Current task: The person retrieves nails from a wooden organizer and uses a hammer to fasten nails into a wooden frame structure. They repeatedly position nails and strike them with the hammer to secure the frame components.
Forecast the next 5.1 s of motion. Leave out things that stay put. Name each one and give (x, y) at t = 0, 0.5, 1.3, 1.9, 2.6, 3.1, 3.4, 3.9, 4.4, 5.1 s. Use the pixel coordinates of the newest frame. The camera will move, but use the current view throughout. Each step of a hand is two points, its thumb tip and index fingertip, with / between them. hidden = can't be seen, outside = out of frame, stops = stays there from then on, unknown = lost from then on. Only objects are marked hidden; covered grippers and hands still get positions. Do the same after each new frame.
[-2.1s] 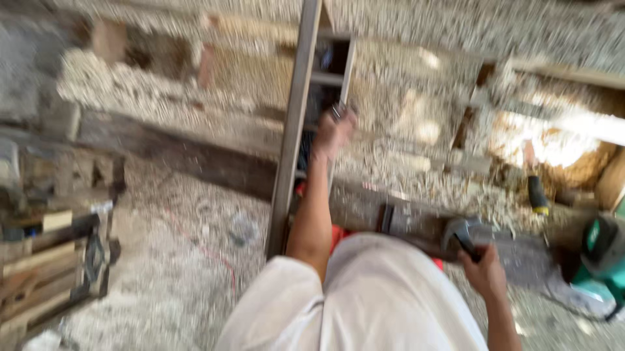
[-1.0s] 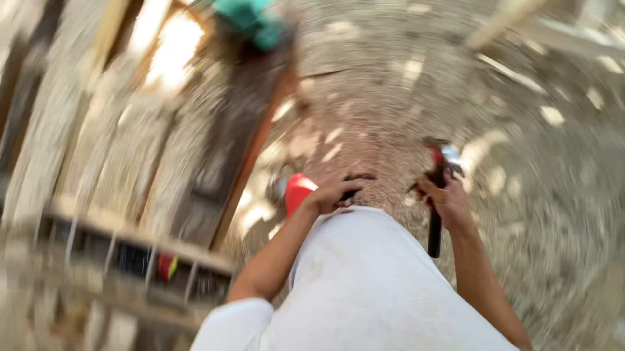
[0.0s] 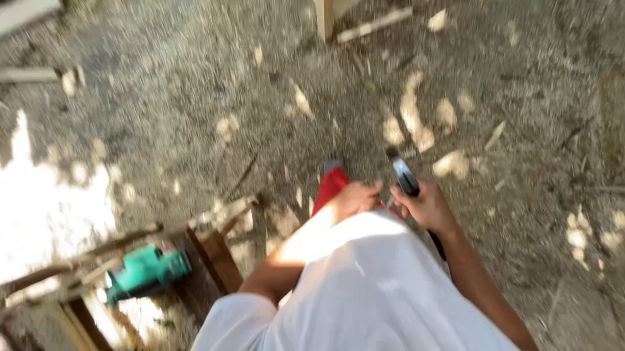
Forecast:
claw hammer with black handle: (412, 190) (356, 144) (451, 67) (438, 10) (304, 34) outside outside outside outside outside
bunch of dark nails: hidden hidden (387, 24) outside outside outside outside outside outside hidden
left hand: (379, 181)/(376, 191) (349, 118)/(358, 133) (398, 0)/(387, 23) outside outside outside outside outside unknown
right hand: (393, 188)/(399, 198) (351, 154)/(357, 155) (427, 63)/(428, 83) outside/(421, 19) (292, 17)/(287, 33) outside outside outside outside outside

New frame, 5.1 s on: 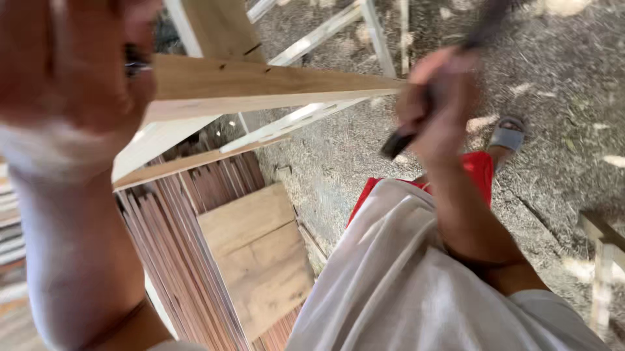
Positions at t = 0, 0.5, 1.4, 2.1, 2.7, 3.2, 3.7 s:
claw hammer with black handle: (459, 60) (505, 76) (349, 112) (491, 55) outside outside outside
bunch of dark nails: (135, 64) (147, 49) hidden (409, 111) outside outside outside
left hand: (179, 61)/(161, 55) (164, 72)/(142, 64) (212, 110)/(181, 90) (372, 27)/(398, 59) outside outside outside
right hand: (425, 84)/(388, 103) (465, 78)/(422, 91) (380, 123)/(377, 146) (428, 119)/(431, 120) outside outside outside

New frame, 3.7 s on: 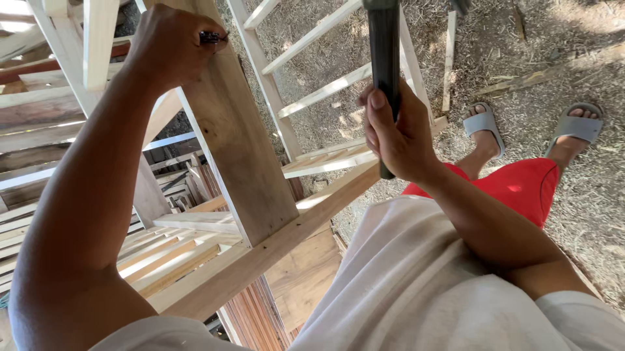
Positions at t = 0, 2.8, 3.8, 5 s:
claw hammer with black handle: (385, 59) outside outside outside
bunch of dark nails: (209, 38) hidden outside outside
right hand: (377, 102)/(367, 108) (285, 10)/(289, 13) outside outside

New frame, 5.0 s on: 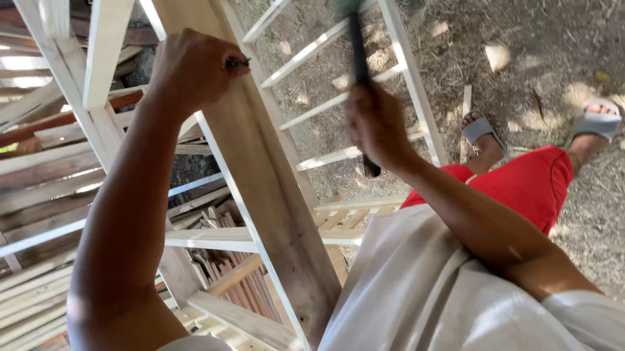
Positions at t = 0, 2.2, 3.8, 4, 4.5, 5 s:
claw hammer with black handle: (359, 66) outside outside outside outside outside
bunch of dark nails: (233, 64) hidden outside outside outside outside
left hand: (244, 67)/(240, 59) outside outside outside outside outside
right hand: (352, 101)/(350, 114) (303, 45)/(312, 60) outside outside outside outside

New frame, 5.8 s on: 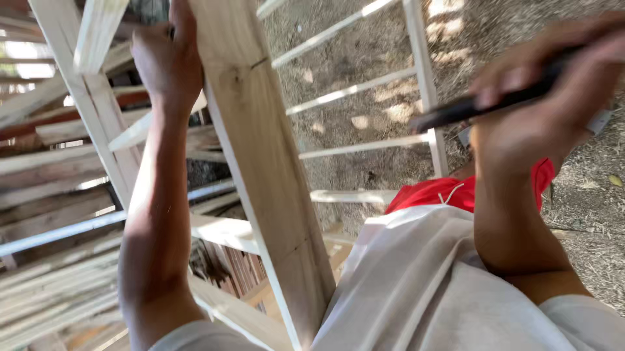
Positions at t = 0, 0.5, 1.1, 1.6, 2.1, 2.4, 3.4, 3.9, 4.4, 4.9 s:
claw hammer with black handle: (532, 83) (482, 68) outside outside outside hidden outside outside outside outside
left hand: (182, 4)/(185, 60) (198, 8)/(197, 58) outside/(195, 34) outside/(165, 24) outside unknown
right hand: (511, 86)/(467, 106) (382, 90)/(370, 105) outside/(340, 3) outside outside outside outside outside outside outside

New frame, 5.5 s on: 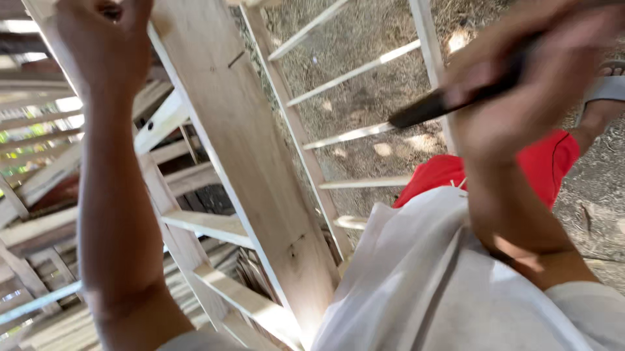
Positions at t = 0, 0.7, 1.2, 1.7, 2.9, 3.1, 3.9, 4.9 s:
claw hammer with black handle: (498, 76) (296, 83) (318, 53) (285, 71) outside outside outside outside
bunch of dark nails: (109, 10) hidden hidden hidden outside outside outside hidden
left hand: outside/(134, 35) (158, 10)/(151, 53) (144, 25)/(143, 47) (155, 64)/(140, 50) outside outside outside outside
right hand: (470, 76)/(444, 91) (310, 93)/(320, 114) (320, 95)/(319, 105) (281, 117)/(293, 123) outside outside outside outside

